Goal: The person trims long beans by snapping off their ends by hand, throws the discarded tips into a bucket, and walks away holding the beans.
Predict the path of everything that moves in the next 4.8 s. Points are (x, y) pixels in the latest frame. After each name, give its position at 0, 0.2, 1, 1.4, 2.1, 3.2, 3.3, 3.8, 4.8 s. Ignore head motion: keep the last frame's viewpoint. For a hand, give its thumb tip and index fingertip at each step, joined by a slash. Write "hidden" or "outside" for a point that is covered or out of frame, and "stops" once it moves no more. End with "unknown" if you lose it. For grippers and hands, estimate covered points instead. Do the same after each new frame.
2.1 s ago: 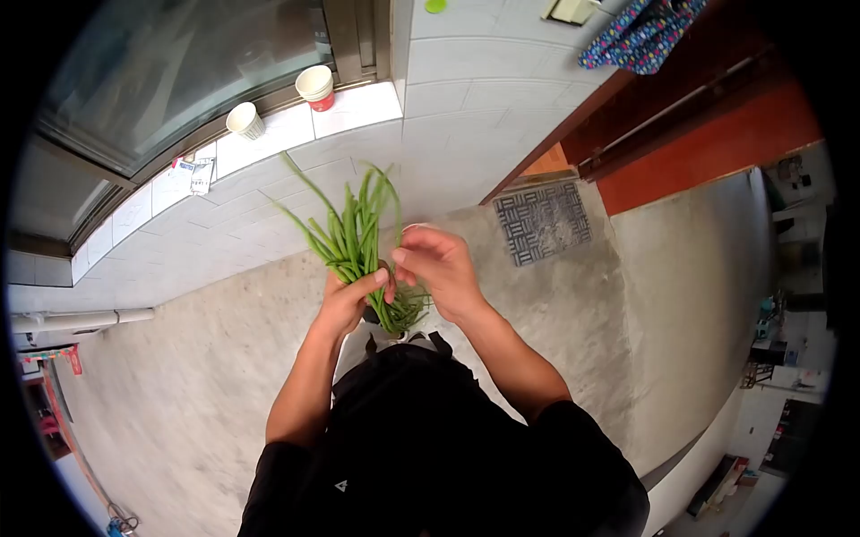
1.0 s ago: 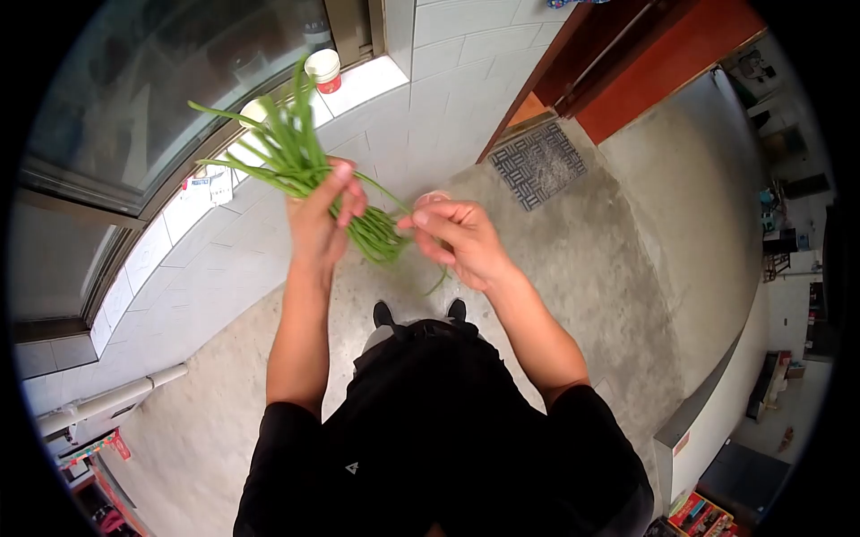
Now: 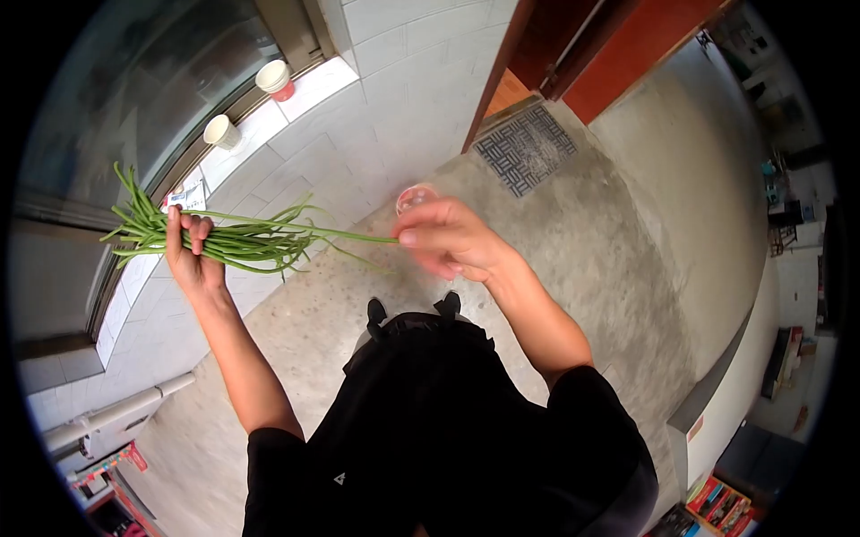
bunch of long green beans: (208, 239) (210, 263) (149, 333) (135, 310) (131, 337) (224, 265) (213, 267) (189, 270) (162, 331)
single long green bean: (296, 226) (301, 239) (158, 282) (139, 262) (141, 254) stops
single long green bean: hidden hidden hidden hidden hidden (328, 199) (319, 201) (254, 284) (246, 280)
left hand: (168, 211)/(176, 211) (197, 237)/(206, 230) (136, 320)/(138, 317) (122, 297)/(123, 298) (125, 325)/(128, 329) (235, 255)/(243, 260) (225, 258)/(231, 264) (195, 251)/(202, 249) (129, 317)/(135, 312)
right hand: (412, 240)/(395, 242) (408, 245)/(399, 239) (189, 245)/(193, 249) (161, 231)/(161, 229) (213, 254)/(212, 248) (326, 120)/(320, 128) (310, 120)/(307, 129) (215, 265)/(218, 266) (305, 269)/(292, 269)

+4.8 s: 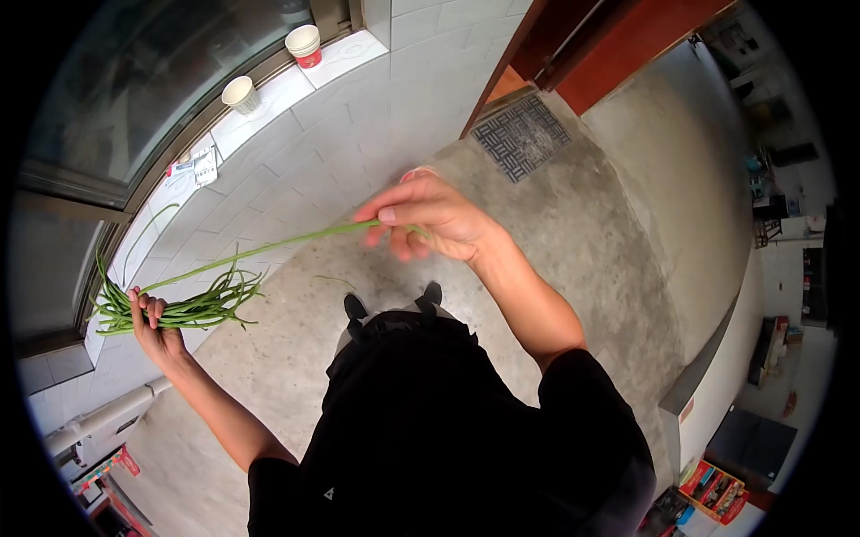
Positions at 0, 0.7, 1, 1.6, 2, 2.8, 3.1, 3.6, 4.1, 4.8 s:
bunch of long green beans: (168, 311) (143, 340) (129, 306) (131, 285) (137, 296) (262, 354) (306, 330) (321, 328) (336, 328) (335, 307)
single long green bean: (282, 243) (201, 250) (173, 217) (182, 200) (169, 214) stops
single long green bean: (336, 279) (336, 279) (336, 279) (336, 279) (336, 279) (336, 279) (336, 279) (336, 279) (339, 286) (349, 297)
left hand: (129, 297)/(136, 290) (128, 322)/(128, 323) (118, 289)/(119, 289) (127, 268)/(128, 269) (129, 278)/(129, 278) (256, 344)/(263, 350) (309, 323)/(313, 327) (322, 322)/(327, 325) (338, 320)/(342, 324) (349, 305)/(346, 302)
right hand: (385, 215)/(364, 217) (247, 187)/(248, 189) (201, 160)/(200, 162) (212, 152)/(216, 138) (226, 165)/(223, 156) (378, 286)/(377, 286) (378, 299)/(378, 300) (355, 299)/(352, 292) (357, 293)/(357, 291) (348, 296)/(347, 293)

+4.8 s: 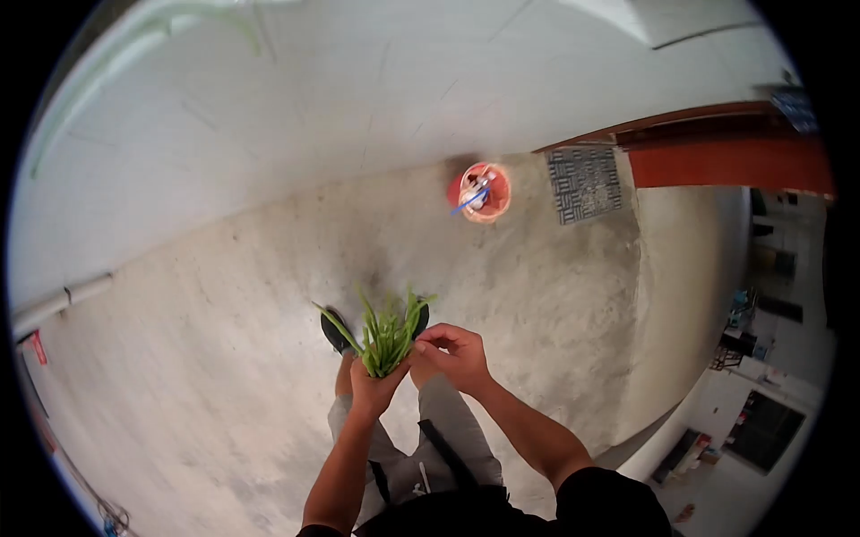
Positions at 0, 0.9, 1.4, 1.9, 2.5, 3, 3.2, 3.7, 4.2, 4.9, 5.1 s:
bunch of long green beans: (383, 349) outside hidden outside (661, 491) (85, 451) hidden hidden hidden hidden hidden
single long green bean: (410, 338) (591, 457) (530, 452) (321, 349) (567, 340) (323, 293) (98, 183) (86, 95) (61, 111) (79, 91) (79, 91)
right hand: (418, 345)/(416, 340) (716, 467)/(712, 463) (704, 448)/(697, 446) (615, 289)/(610, 286) (671, 291)/(655, 272) (571, 331)/(522, 336) (141, 57)/(161, 60) unknown

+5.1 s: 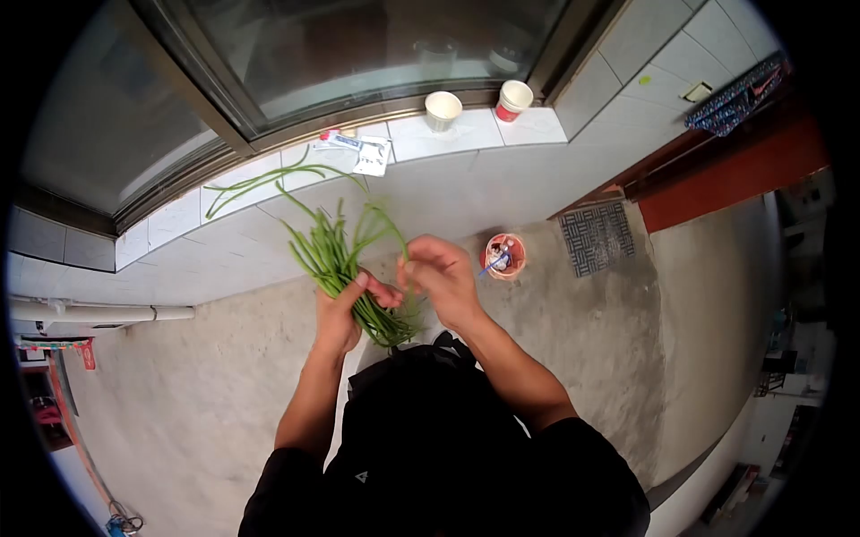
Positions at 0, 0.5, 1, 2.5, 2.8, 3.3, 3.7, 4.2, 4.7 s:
bunch of long green beans: (349, 285) (354, 324) (215, 308) (197, 221) (174, 239) (247, 266) (288, 294) (290, 304) (254, 302)
single long green bean: (376, 212) (429, 313) (344, 298) (270, 182) (273, 177) (273, 177) hidden hidden hidden
single long green bean: hidden hidden hidden hidden hidden hidden (316, 294) (372, 239) (323, 292)
left hand: (363, 273)/(373, 280) (379, 312)/(374, 292) (216, 284)/(220, 280) (201, 204)/(201, 208) (180, 225)/(182, 229) (265, 273)/(271, 266) (297, 286)/(305, 286) (296, 285)/(301, 285) (260, 284)/(266, 280)
right hand: (407, 266)/(402, 264) (440, 317)/(430, 324) (399, 315)/(390, 315) (310, 160)/(314, 153) (272, 184)/(269, 179) (252, 269)/(248, 258) (327, 259)/(328, 258) (424, 194)/(419, 193) (376, 271)/(376, 261)

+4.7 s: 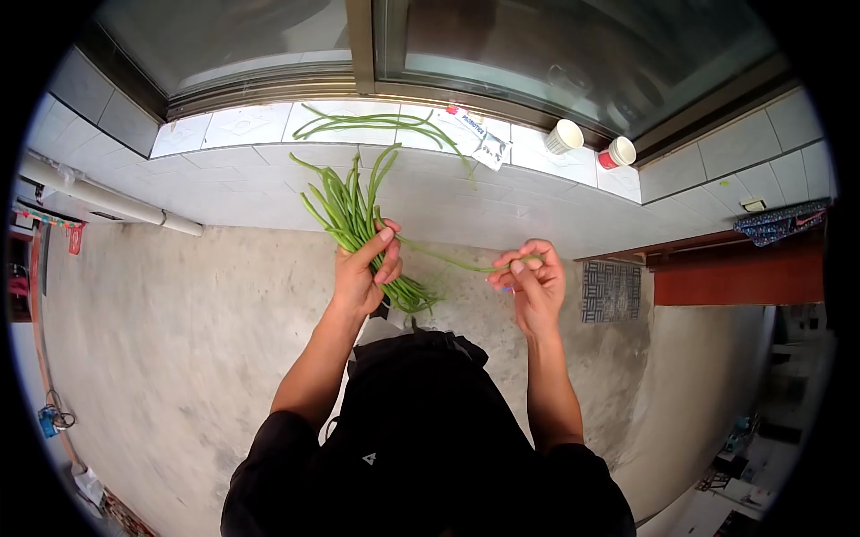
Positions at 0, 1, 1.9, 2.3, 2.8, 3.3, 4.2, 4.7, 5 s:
bunch of long green beans: (368, 246) (283, 184) (285, 140) (355, 166) (429, 228) (431, 258) (362, 235) (372, 219) (290, 210)
single long green bean: (457, 262) (351, 165) (348, 109) hidden hidden hidden hidden hidden hidden
single long green bean: hidden hidden hidden hidden hidden (500, 246) (535, 242) (424, 245) (381, 210)
left hand: (386, 230)/(392, 228) (299, 165)/(297, 168) (299, 133)/(299, 143) (378, 179)/(382, 179) (450, 243)/(452, 242) (449, 258)/(448, 258) (388, 242)/(384, 244) (407, 220)/(404, 213) (304, 191)/(305, 189)
right hand: (517, 261)/(522, 252) (394, 171)/(397, 167) (369, 119)/(370, 114) (355, 171)/(354, 155) (442, 238)/(443, 219) (559, 217)/(563, 214) (563, 218)/(565, 211) (431, 230)/(432, 223) (445, 228)/(439, 220)

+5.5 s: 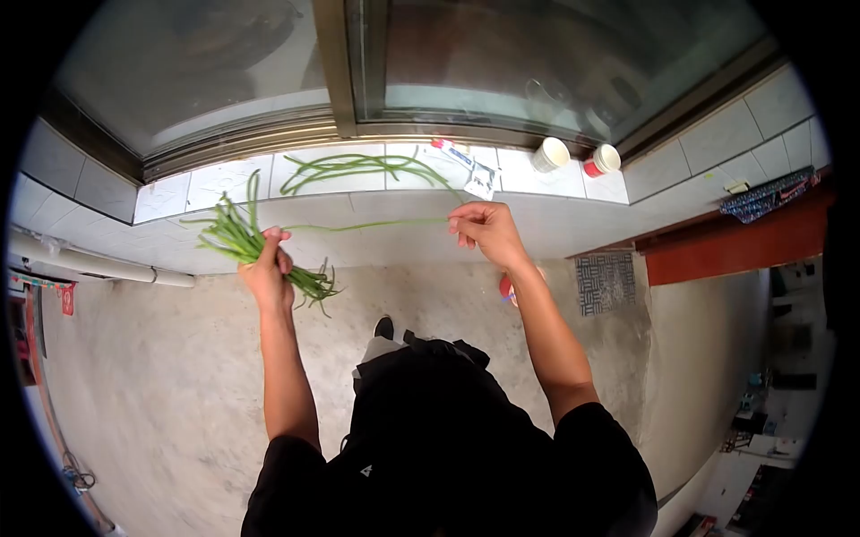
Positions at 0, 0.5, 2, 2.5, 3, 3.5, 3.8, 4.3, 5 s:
bunch of long green beans: (266, 256) (279, 195) (378, 293) (402, 310) (393, 316) (366, 293) (356, 289) (397, 295) (411, 318)
single long green bean: (370, 224) (353, 167) hidden hidden hidden hidden hidden hidden hidden
single long green bean: hidden hidden (538, 260) (525, 332) (477, 359) (443, 336) (441, 335) (434, 319) (453, 323)
left hand: (274, 232)/(273, 233) (284, 171)/(282, 172) (394, 278)/(395, 286) (405, 278)/(416, 281) (395, 284)/(399, 293) (371, 268)/(375, 264) (363, 269)/(366, 263) (425, 290)/(428, 286) (443, 324)/(446, 312)
right hand: (453, 223)/(449, 222) (418, 155)/(423, 156) (578, 227)/(567, 226) (560, 294)/(548, 294) (525, 356)/(511, 362) (525, 359)/(518, 364) (524, 330)/(518, 337) (474, 294)/(468, 280) (479, 313)/(471, 301)

